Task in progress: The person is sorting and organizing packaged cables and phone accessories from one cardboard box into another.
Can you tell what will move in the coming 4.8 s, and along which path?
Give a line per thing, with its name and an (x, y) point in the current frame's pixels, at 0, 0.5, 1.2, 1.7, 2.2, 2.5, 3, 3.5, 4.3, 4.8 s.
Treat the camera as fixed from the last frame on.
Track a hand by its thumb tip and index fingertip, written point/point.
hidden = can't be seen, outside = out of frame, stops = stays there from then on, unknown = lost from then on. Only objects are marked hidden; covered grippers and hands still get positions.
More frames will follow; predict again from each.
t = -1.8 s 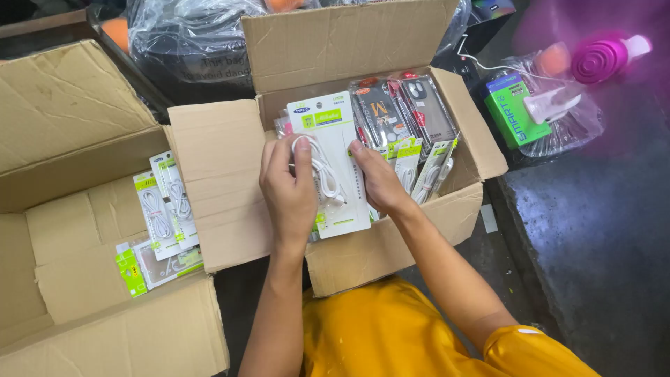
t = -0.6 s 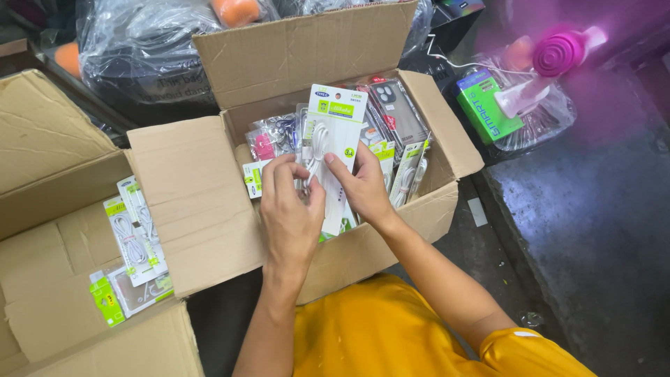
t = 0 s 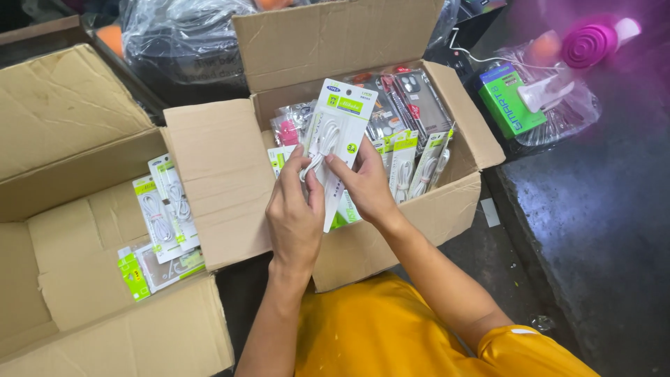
white Type-C cable pack: (334, 152) (267, 180) (131, 207) (138, 220) (151, 217) (154, 215) (155, 215) (141, 214) stops
left hand: (310, 175)/(299, 153) (253, 207)/(245, 191) (125, 226)/(130, 213) (141, 228)/(140, 224) (151, 225)/(153, 222) (155, 222)/(160, 219) (147, 218)/(127, 213) (156, 198)/(162, 188) (296, 164)/(302, 159) (334, 173)/(334, 168)
right hand: (328, 158)/(332, 134) (261, 184)/(265, 155) (144, 202)/(155, 173) (152, 189)/(148, 181) (151, 189)/(148, 183) (153, 189)/(150, 183) (163, 186)/(161, 180) (165, 187)/(159, 182) (355, 146)/(340, 141) (365, 149)/(353, 146)

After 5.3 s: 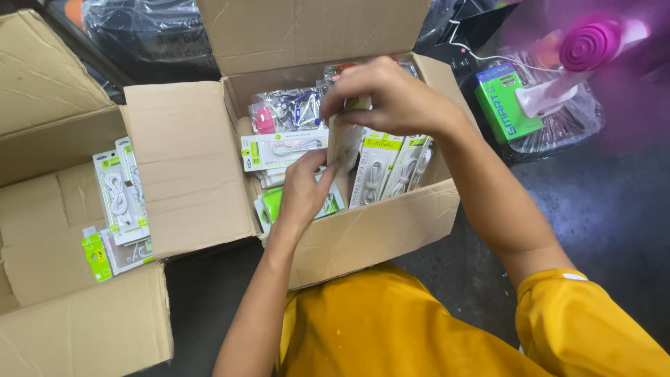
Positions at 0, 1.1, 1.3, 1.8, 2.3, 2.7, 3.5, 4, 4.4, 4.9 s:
white micro-USB cable pack: (347, 131) (333, 144) (322, 164) (332, 175) (327, 180) (328, 177) (327, 174) (332, 169) (331, 154) (375, 131)
small neon green price sticker: hidden (323, 91) (304, 127) (327, 151) (323, 162) (327, 163) (321, 158) (325, 150) (315, 139) (307, 153)
left hand: (335, 164)/(334, 154) (319, 157)/(302, 134) (308, 146)/(288, 117) (326, 165)/(322, 142) (316, 178)/(317, 151) (319, 177)/(323, 150) (327, 169)/(315, 148) (322, 156)/(320, 142) (309, 145)/(307, 131) (303, 161)/(301, 147)
right hand: (337, 122)/(325, 113) (345, 166)/(347, 139) (340, 182)/(336, 152) (333, 161)/(331, 135) (325, 168)/(326, 143) (326, 166)/(333, 158) (325, 166)/(328, 155) (309, 200)/(339, 129) (323, 182)/(333, 115) (355, 125)/(388, 85)

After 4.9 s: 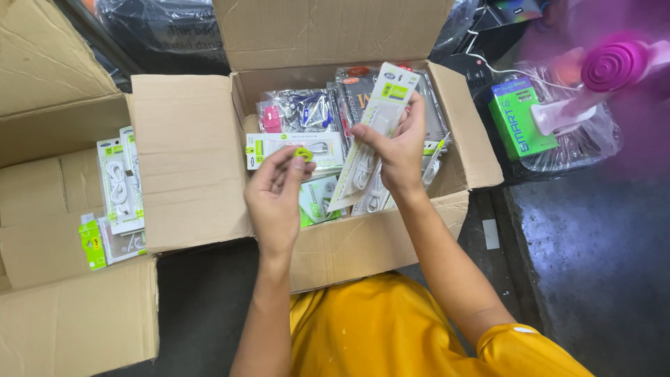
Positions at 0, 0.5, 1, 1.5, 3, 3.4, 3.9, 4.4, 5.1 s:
white micro-USB cable pack: (374, 136) (379, 125) (377, 123) (377, 120) (371, 124) (353, 143) (336, 152) (319, 151) (318, 161)
small neon green price sticker: (304, 154) (327, 166) (330, 166) (335, 164) (333, 156) hidden hidden hidden hidden
left hand: (298, 161)/(299, 147) (326, 174)/(323, 158) (329, 176)/(324, 153) (336, 176)/(329, 149) (352, 191)/(342, 167) (344, 185)/(334, 163) (336, 179)/(317, 158) (311, 176)/(297, 151) (266, 158)/(278, 140)
right hand: (354, 129)/(389, 91) (361, 114)/(402, 82) (362, 110)/(401, 80) (363, 104)/(400, 78) (411, 117)/(355, 89) (385, 149)/(330, 132) (359, 180)/(327, 136) (329, 201)/(331, 145) (340, 196)/(344, 140)

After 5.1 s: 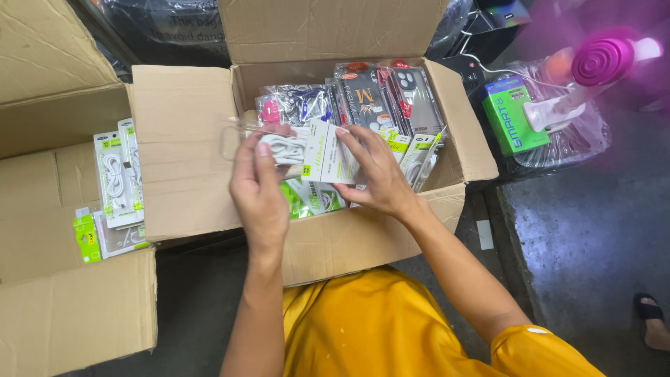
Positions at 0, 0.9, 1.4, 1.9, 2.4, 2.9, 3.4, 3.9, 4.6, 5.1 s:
white micro-USB cable pack: (314, 151) (333, 140) (355, 128) (354, 122) (349, 131) (347, 134) (350, 129) (329, 124) (204, 134) (100, 148)
left hand: (262, 146)/(274, 129) (323, 129)/(304, 112) (351, 164)/(340, 144) (345, 162)/(341, 144) (330, 152)/(328, 147) (321, 145)/(321, 142) (322, 144)/(316, 127) (306, 148)/(298, 127) (200, 177)/(162, 138) (81, 176)/(65, 150)
right hand: (336, 188)/(341, 131) (359, 120)/(327, 125) (358, 124)/(350, 113) (353, 122)/(347, 111) (354, 130)/(347, 123) (344, 134)/(342, 123) (350, 128)/(350, 114) (331, 122)/(334, 104) (212, 129)/(219, 111) (103, 142)/(113, 120)

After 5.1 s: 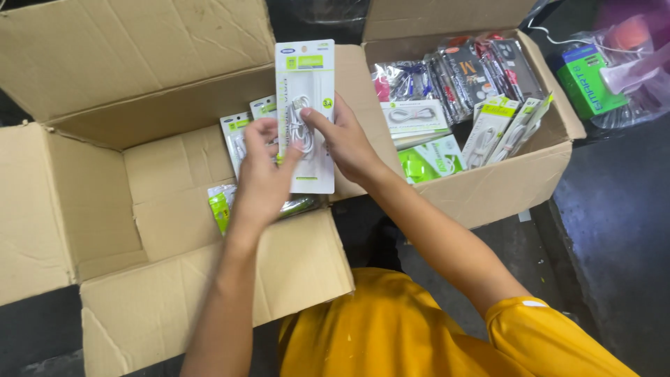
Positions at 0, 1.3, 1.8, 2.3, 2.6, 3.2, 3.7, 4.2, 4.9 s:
white micro-USB cable pack: (306, 117) (243, 166) (249, 165) (252, 164) (251, 163) (244, 160) stops
white micro-USB cable pack: (414, 115) (414, 115) (414, 115) (414, 115) (414, 115) (414, 115) (414, 115) (441, 108) (502, 64)
left hand: (299, 144)/(273, 121) (240, 166)/(236, 164) (242, 166)/(241, 165) (244, 166)/(243, 167) (236, 160)/(220, 154) (321, 129)/(323, 120) (419, 114)/(425, 113) (443, 128)/(443, 121) (436, 119)/(422, 114)
right hand: (306, 112)/(302, 93) (280, 177)/(263, 156) (281, 169)/(263, 155) (283, 167)/(265, 154) (281, 168)/(264, 150) (332, 129)/(334, 119) (423, 126)/(412, 104) (429, 125)/(426, 118) (465, 113)/(467, 85)

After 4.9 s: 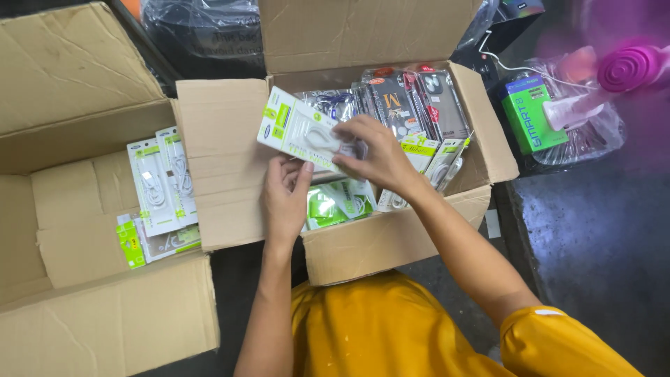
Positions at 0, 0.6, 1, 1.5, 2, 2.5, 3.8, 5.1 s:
white micro-USB cable pack: (309, 133) (281, 171) (279, 185) (276, 205) (279, 205) (298, 202) (341, 162) (327, 152)
small neon green price sticker: hidden (290, 151) (289, 171) (284, 195) (283, 199) (291, 190) (301, 196) (296, 187)
left hand: (307, 165)/(299, 157) (288, 190)/(286, 180) (284, 207)/(281, 185) (275, 207)/(275, 187) (284, 213)/(279, 190) (289, 196)/(285, 183) (298, 206)/(292, 191) (294, 200)/(285, 181)
right hand: (337, 160)/(338, 132) (290, 173)/(295, 133) (292, 180)/(288, 156) (295, 200)/(286, 179) (295, 206)/(286, 188) (293, 225)/(310, 165) (326, 138)/(375, 112) (371, 136)/(312, 118)

